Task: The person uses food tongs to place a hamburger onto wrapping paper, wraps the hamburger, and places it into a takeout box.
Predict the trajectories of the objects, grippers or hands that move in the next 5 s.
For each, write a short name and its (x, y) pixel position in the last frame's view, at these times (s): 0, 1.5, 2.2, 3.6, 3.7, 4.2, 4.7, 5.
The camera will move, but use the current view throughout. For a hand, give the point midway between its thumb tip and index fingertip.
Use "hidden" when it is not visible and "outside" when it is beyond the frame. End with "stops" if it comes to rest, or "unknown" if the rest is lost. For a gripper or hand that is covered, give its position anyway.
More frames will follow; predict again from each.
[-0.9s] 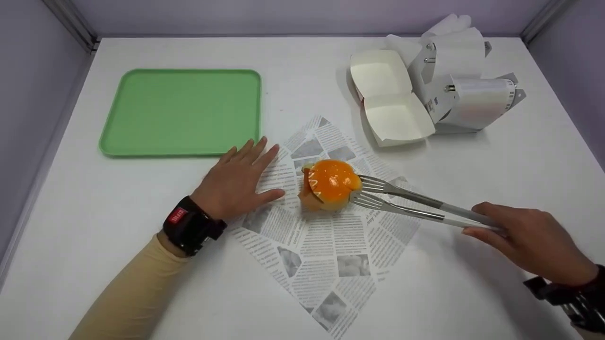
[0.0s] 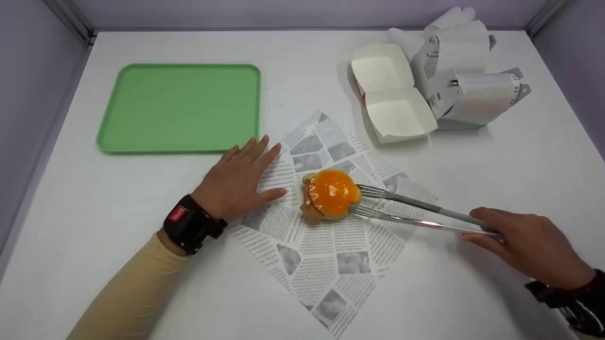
metal food tongs: (435, 215) (438, 190) (388, 152) (311, 126) (309, 124) (290, 122) (271, 115) (259, 112)
right hand: (466, 230) (468, 207) (417, 170) (339, 142) (336, 139) (316, 135) (298, 126) (285, 121)

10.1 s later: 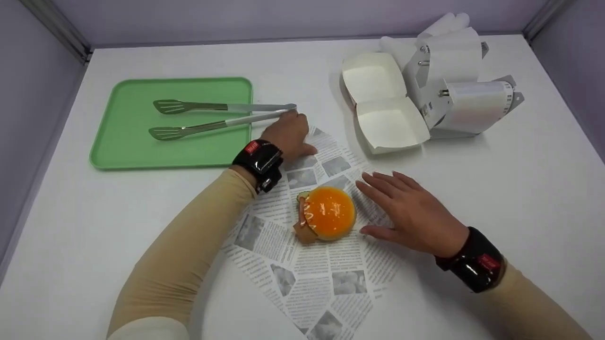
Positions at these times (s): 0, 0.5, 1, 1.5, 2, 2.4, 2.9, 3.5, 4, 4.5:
left hand: (311, 144) (309, 141) (310, 144) (311, 140) (308, 141) (306, 143) (314, 140) (319, 150) (322, 185) (325, 201)
right hand: (359, 206) (356, 204) (359, 197) (360, 197) (361, 198) (364, 193) (364, 198) (363, 202) (373, 193) (368, 186)

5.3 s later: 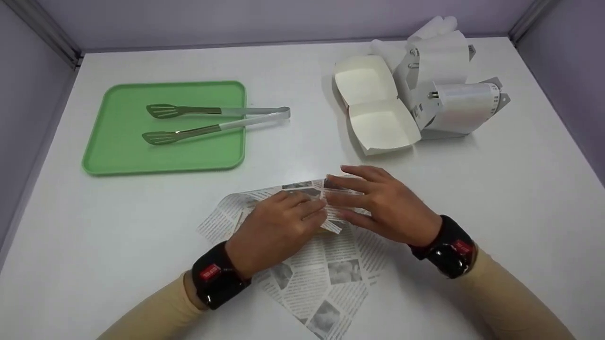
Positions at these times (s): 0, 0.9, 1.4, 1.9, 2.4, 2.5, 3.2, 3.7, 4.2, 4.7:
newspaper-print wrapping paper: (318, 241) (318, 238) (312, 227) (308, 224) (309, 224) (309, 224) (310, 224) (310, 221) (315, 209) (316, 202)
left hand: (322, 215) (324, 211) (312, 198) (312, 197) (313, 198) (313, 198) (313, 200) (311, 198) (313, 206) (312, 211)
right hand: (333, 204) (328, 207) (338, 211) (333, 260) (339, 281) (338, 284) (333, 264) (337, 260) (334, 240) (330, 213)

